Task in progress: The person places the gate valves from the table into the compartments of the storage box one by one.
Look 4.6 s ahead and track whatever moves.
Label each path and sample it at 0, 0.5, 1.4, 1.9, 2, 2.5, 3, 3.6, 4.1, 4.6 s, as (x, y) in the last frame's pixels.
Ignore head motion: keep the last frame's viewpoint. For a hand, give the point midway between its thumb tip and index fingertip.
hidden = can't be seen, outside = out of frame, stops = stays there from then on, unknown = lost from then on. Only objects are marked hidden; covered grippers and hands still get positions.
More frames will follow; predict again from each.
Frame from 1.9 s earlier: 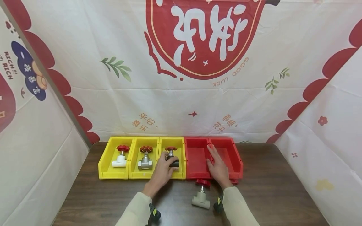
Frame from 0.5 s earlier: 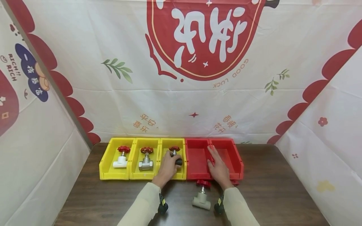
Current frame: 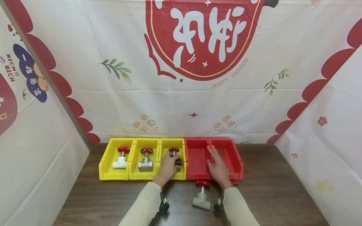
left hand: (187, 162) (186, 164) (185, 165) (185, 166) (185, 166) (185, 166) (184, 164) (181, 162) (178, 157) (172, 160)

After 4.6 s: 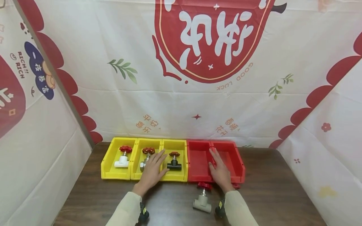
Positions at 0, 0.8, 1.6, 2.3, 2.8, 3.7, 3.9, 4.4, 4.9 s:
right hand: (214, 156) (214, 157) (220, 168) (213, 195) (206, 199) (198, 202) (199, 203) stops

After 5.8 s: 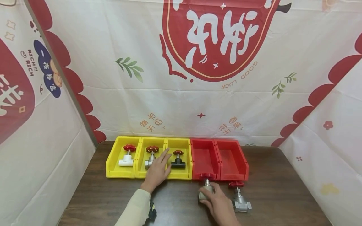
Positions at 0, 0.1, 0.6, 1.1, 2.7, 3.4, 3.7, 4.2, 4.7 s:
gray plastic gate valve with red handwheel: (207, 188) (206, 186) (206, 176) (205, 171) (203, 157) (202, 160) stops
right hand: (205, 196) (205, 193) (205, 182) (203, 178) (203, 164) (202, 164) (201, 165) (201, 161) (201, 164)

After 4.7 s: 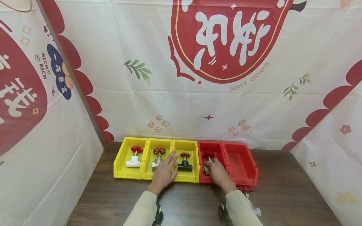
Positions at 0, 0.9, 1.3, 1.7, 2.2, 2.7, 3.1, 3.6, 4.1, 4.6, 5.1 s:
right hand: (208, 167) (209, 168) (213, 169) (223, 181) (237, 193) (244, 200) (247, 205) (246, 209) (244, 212) stops

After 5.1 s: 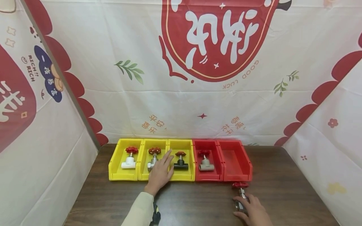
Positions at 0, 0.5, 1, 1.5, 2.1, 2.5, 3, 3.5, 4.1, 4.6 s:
silver metal gate valve with red handwheel: (243, 199) (244, 198) (244, 195) (244, 191) (242, 181) (239, 174) (238, 169) (238, 164) (234, 160) (233, 159)
right hand: (238, 206) (239, 205) (239, 203) (239, 199) (238, 189) (236, 182) (236, 176) (236, 171) (233, 167) (233, 165)

